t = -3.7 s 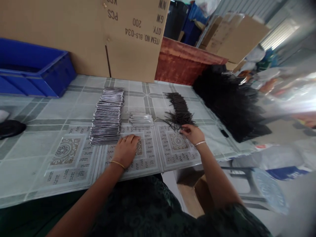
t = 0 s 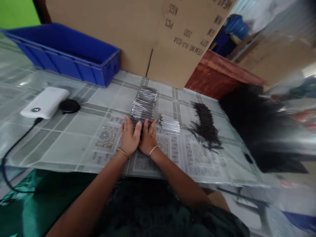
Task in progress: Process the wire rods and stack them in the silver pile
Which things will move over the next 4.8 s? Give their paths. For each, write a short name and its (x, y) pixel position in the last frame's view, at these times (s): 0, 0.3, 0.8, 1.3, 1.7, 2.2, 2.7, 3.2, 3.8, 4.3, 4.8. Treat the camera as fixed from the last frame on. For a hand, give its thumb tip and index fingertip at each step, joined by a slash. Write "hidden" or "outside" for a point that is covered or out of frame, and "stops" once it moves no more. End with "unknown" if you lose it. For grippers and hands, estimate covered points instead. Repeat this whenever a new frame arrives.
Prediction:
thin silver wire rod: hidden hidden hidden (175, 130) (174, 143) stops
thin black sleeve: hidden hidden hidden hidden hidden hidden hidden hidden hidden (196, 137) (189, 143)
left hand: (141, 125)/(130, 117) (138, 123)/(127, 115) (168, 136)/(171, 134) (169, 134)/(170, 130) (168, 145)/(170, 143) (170, 144)/(170, 142) (172, 144)/(170, 143) (172, 144)/(171, 142) (171, 143)/(171, 142) stops
right hand: (136, 136)/(148, 120) (157, 131)/(164, 116) (194, 124)/(192, 122) (203, 120)/(203, 118) (209, 125)/(208, 124) (225, 122)/(223, 122) (228, 125)/(225, 127) (197, 126)/(197, 124) (213, 118)/(211, 119) (223, 119)/(223, 120) (189, 145)/(184, 141)

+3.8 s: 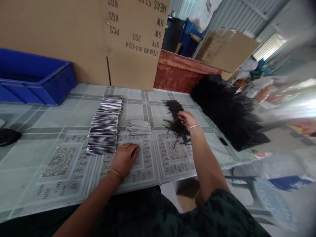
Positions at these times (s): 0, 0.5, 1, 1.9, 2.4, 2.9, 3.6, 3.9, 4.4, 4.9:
thin silver wire rod: (142, 145) (142, 146) (140, 147) (143, 148) (141, 152) hidden hidden hidden hidden hidden
thin black sleeve: hidden (163, 137) (158, 145) (157, 147) (152, 149) (115, 152) hidden hidden hidden hidden
left hand: (138, 150)/(139, 148) (137, 149)/(138, 148) (134, 149)/(136, 149) (135, 150)/(136, 149) (137, 154)/(138, 150) (112, 160)/(109, 146) (96, 146)/(84, 136) (95, 146)/(85, 138) (86, 146)/(81, 137) (81, 146)/(80, 137)
right hand: (177, 113)/(177, 115) (186, 112)/(187, 113) (156, 146)/(152, 143) (155, 148)/(151, 146) (150, 154)/(146, 149) (110, 158)/(105, 157) (105, 154)/(92, 141) (102, 157)/(87, 147) (103, 162)/(110, 142) (110, 157)/(109, 138)

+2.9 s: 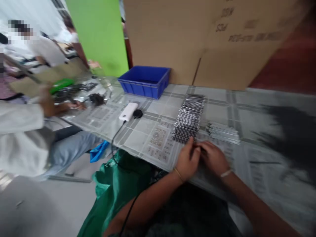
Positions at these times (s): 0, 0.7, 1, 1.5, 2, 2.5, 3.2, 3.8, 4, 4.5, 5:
thin black sleeve: (264, 163) (264, 163) (264, 163) (264, 163) (264, 163) (259, 159) (244, 158) (245, 161) (244, 160) (244, 162) (246, 163)
left hand: (199, 151)/(195, 138) (189, 134)/(177, 123) (188, 134)/(177, 125) (183, 131)/(175, 123) (180, 130)/(174, 123) (214, 142)/(218, 138) (214, 150)/(211, 149) (212, 153)/(209, 151) stops
right hand: (197, 148)/(190, 146) (185, 143)/(182, 129) (182, 144)/(179, 132) (186, 149)/(199, 134) (194, 147)/(198, 131) (258, 161)/(251, 159) (247, 158)/(243, 156) (246, 162)/(243, 159) stops

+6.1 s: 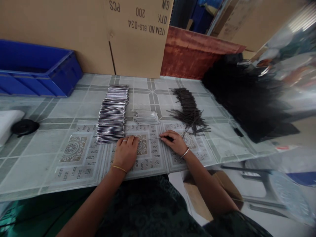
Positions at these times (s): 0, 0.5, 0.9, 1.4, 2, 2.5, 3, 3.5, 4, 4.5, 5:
thin silver wire rod: (146, 138) (146, 138) (138, 138) hidden hidden hidden hidden hidden hidden hidden hidden
thin black sleeve: (165, 137) (165, 137) (145, 138) hidden hidden hidden hidden hidden hidden hidden hidden
thin silver wire rod: hidden hidden hidden hidden hidden hidden hidden hidden (153, 135) (148, 138) (149, 139)
thin black sleeve: hidden hidden hidden hidden hidden hidden hidden hidden hidden (183, 110) (195, 108)
left hand: (136, 144)/(138, 141) (137, 144)/(138, 141) (138, 143)/(139, 136) (103, 139)/(88, 129) (99, 123)/(94, 119) (121, 128)/(118, 117) (143, 126)/(144, 126) (144, 125)/(144, 125) (145, 141)/(149, 137) (142, 142)/(142, 141) (143, 142)/(143, 141)
right hand: (162, 138)/(159, 137) (161, 139)/(159, 137) (141, 139)/(140, 138) (100, 133)/(97, 131) (107, 141)/(113, 121) (162, 121)/(162, 112) (175, 119)/(174, 119) (176, 113)/(174, 111) (185, 137)/(181, 137) (182, 108)/(182, 108) (190, 106)/(191, 105)

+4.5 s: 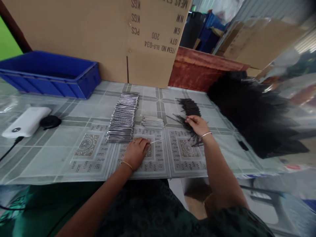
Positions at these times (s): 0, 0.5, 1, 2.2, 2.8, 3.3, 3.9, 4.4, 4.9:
thin black sleeve: (188, 118) (199, 118) (171, 141) (167, 145) (175, 137) (173, 141) (170, 145) (131, 135) hidden
left hand: (148, 145)/(148, 144) (149, 145)/(148, 144) (148, 144)/(149, 143) (151, 141)/(149, 139) (147, 147)/(148, 145) (147, 146)/(148, 145) (147, 148)/(149, 148) (128, 139)/(130, 131) (109, 128)/(105, 122)
right hand: (187, 117)/(187, 117) (194, 115)/(196, 114) (168, 141)/(165, 140) (161, 144)/(160, 144) (174, 139)/(171, 136) (171, 141)/(168, 141) (167, 146)/(165, 146) (128, 136)/(126, 136) (121, 136)/(120, 121)

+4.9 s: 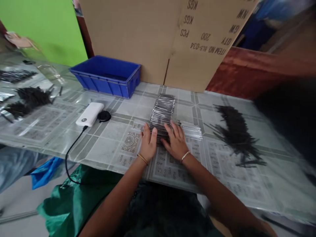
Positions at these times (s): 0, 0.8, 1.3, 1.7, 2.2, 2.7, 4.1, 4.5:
thin silver wire rod: hidden hidden hidden (193, 143) (192, 152) (191, 149) (194, 150) (194, 150)
thin black sleeve: hidden hidden (212, 127) (212, 127) (212, 128) (207, 124) (210, 152) (210, 153)
left hand: (155, 130)/(148, 122) (154, 128)/(146, 121) (185, 141)/(186, 139) (187, 144)/(186, 143) (186, 153)/(187, 151) stops
right hand: (162, 139)/(164, 124) (168, 146)/(179, 128) (221, 143)/(217, 137) (222, 140)/(220, 135) (217, 137)/(215, 135) (210, 120)/(208, 119) (209, 154)/(204, 150) (209, 154)/(204, 151)

